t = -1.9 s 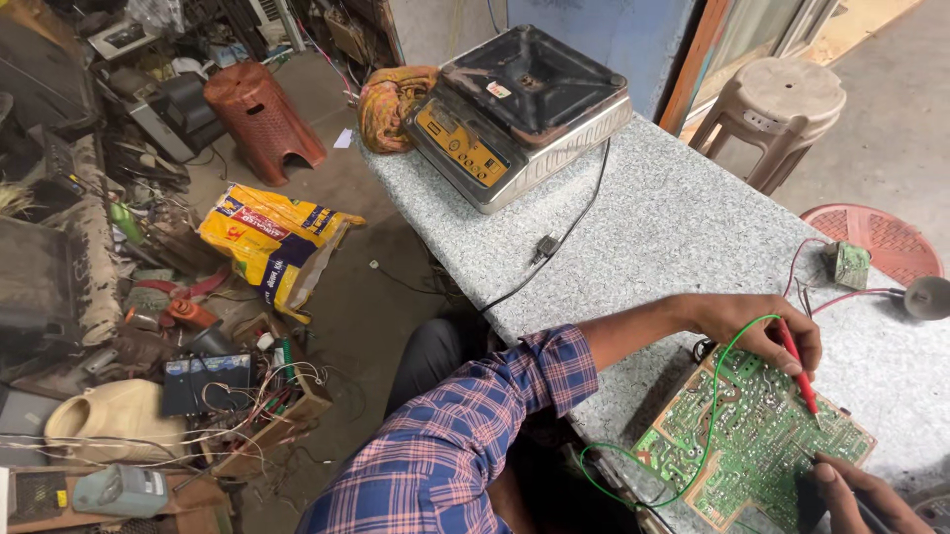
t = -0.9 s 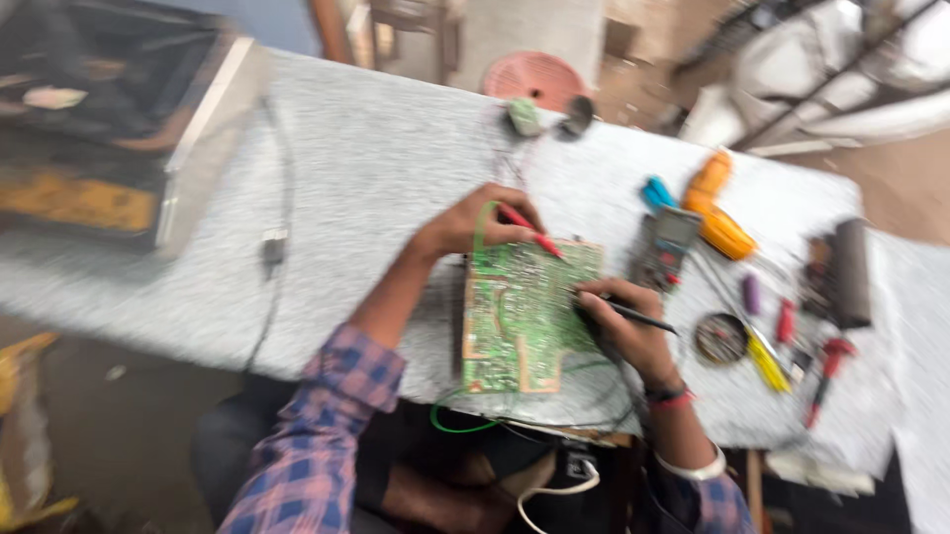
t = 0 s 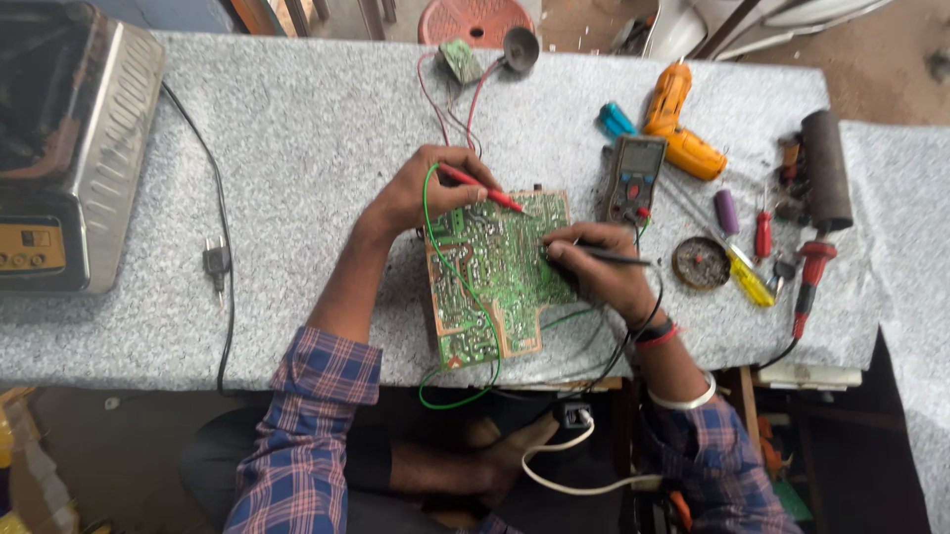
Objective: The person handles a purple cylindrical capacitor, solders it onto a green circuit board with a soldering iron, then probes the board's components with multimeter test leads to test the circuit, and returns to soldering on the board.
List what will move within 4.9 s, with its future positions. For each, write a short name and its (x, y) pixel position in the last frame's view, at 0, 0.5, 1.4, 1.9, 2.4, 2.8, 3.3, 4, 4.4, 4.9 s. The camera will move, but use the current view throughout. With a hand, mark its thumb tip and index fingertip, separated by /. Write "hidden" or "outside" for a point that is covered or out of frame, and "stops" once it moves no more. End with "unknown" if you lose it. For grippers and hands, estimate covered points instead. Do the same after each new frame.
black multimeter probe: (600, 254) (624, 242) (607, 259) (588, 257) (583, 259) (583, 258) (589, 250) (597, 254) (584, 257) (583, 257)
right hand: (561, 243)/(554, 238) (586, 220)/(573, 221) (562, 251)/(563, 242) (555, 256)/(547, 242) (553, 257)/(543, 240) (550, 258)/(542, 240) (555, 247)/(547, 230) (561, 247)/(554, 234) (552, 255)/(544, 240) (553, 253)/(544, 237)

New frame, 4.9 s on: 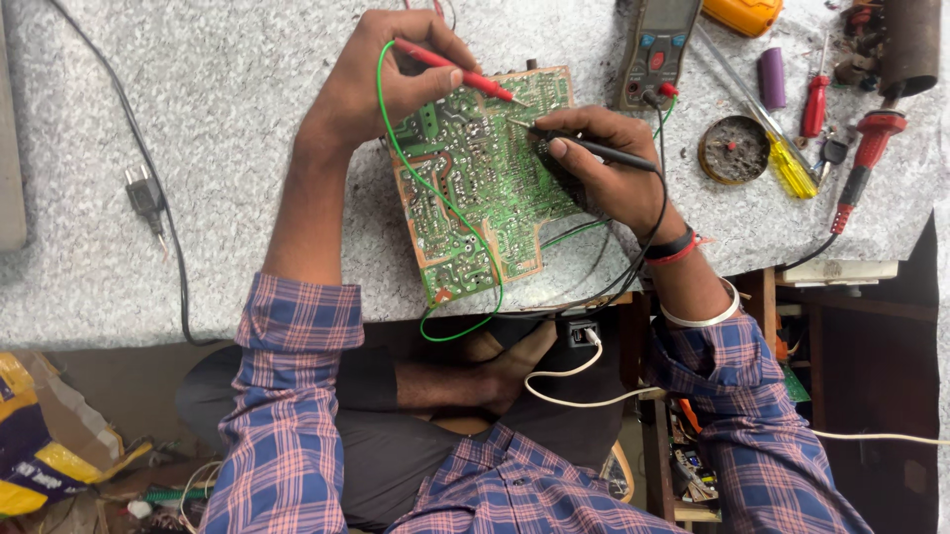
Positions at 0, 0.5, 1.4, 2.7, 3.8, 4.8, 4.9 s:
red multimeter probe with green lead: (456, 71) (438, 71) (459, 112) (473, 103) stops
black multimeter probe: (594, 148) (615, 127) (588, 177) (586, 171) stops
left hand: (459, 82)/(463, 65) (442, 80)/(448, 63) (453, 132)/(470, 101) (469, 122)/(478, 96) (475, 116)/(482, 92) stops
right hand: (556, 147)/(545, 125) (587, 117)/(586, 73) (549, 146)/(550, 132) stops

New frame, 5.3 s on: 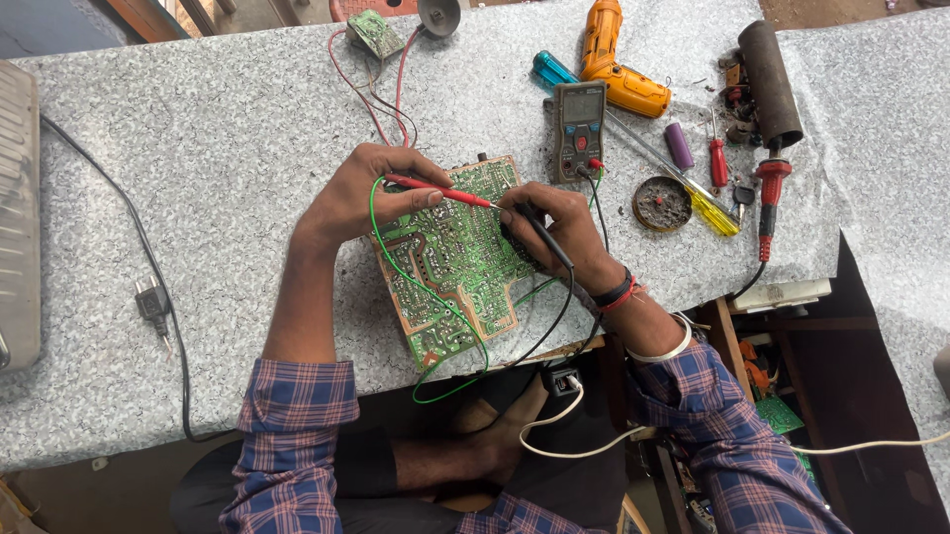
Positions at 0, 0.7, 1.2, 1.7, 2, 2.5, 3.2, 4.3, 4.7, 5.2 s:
red multimeter probe with green lead: (441, 191) (440, 190) (440, 191) (441, 191) (442, 189) (438, 189) (434, 195) (433, 195) (435, 194) (426, 160)
black multimeter probe: (545, 236) (545, 234) (544, 235) (545, 235) (545, 233) (541, 242) (533, 253) stops
left hand: (442, 205)/(447, 183) (442, 204)/(447, 183) (441, 204)/(446, 183) (443, 204)/(448, 183) (443, 208)/(447, 182) (441, 205)/(450, 182) (440, 215)/(449, 192) (442, 211)/(445, 189) (444, 210)/(446, 184) (430, 167)/(442, 162)

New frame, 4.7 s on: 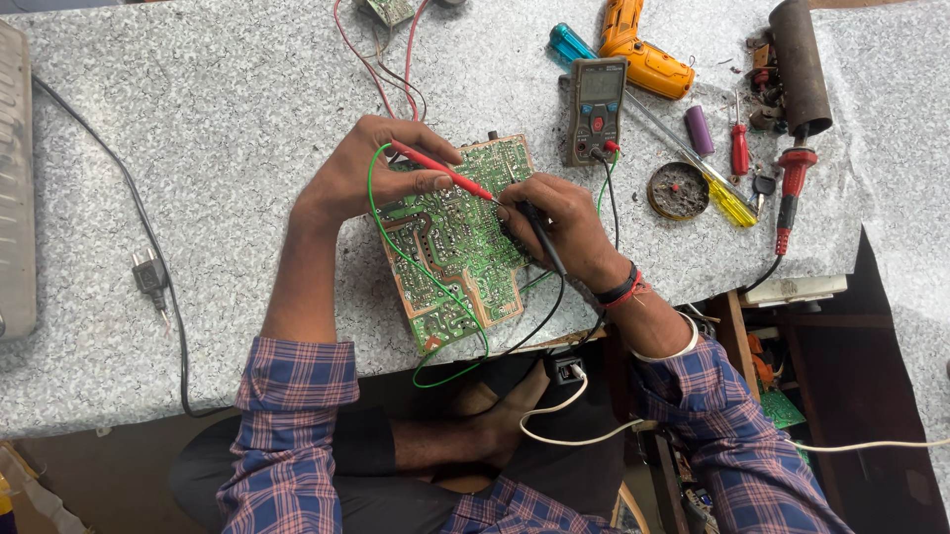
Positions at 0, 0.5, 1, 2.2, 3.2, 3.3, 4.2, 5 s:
red multimeter probe with green lead: (442, 172) (434, 135) (362, 80) (362, 84) (371, 90) (371, 90) (373, 93) (376, 97)
left hand: (452, 189)/(455, 163) (439, 143)/(451, 138) (352, 65)/(376, 76) (361, 65)/(376, 84) (374, 71)/(384, 92) (374, 71)/(384, 93) (375, 77)/(387, 94) (379, 79)/(391, 98)

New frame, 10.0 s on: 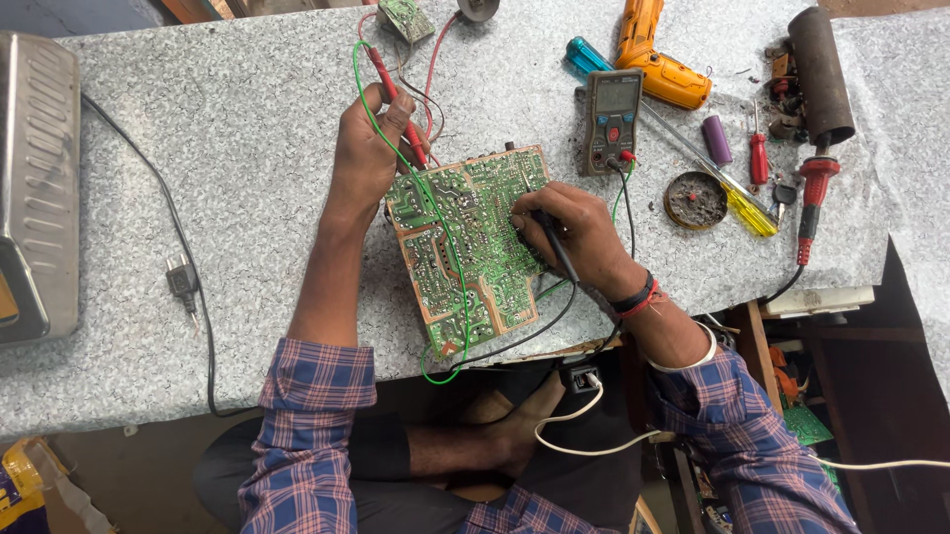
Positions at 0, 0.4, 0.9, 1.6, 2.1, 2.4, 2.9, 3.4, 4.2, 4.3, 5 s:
right hand: (517, 222)/(519, 213) (537, 231)/(514, 204) (524, 233)/(518, 204) stops

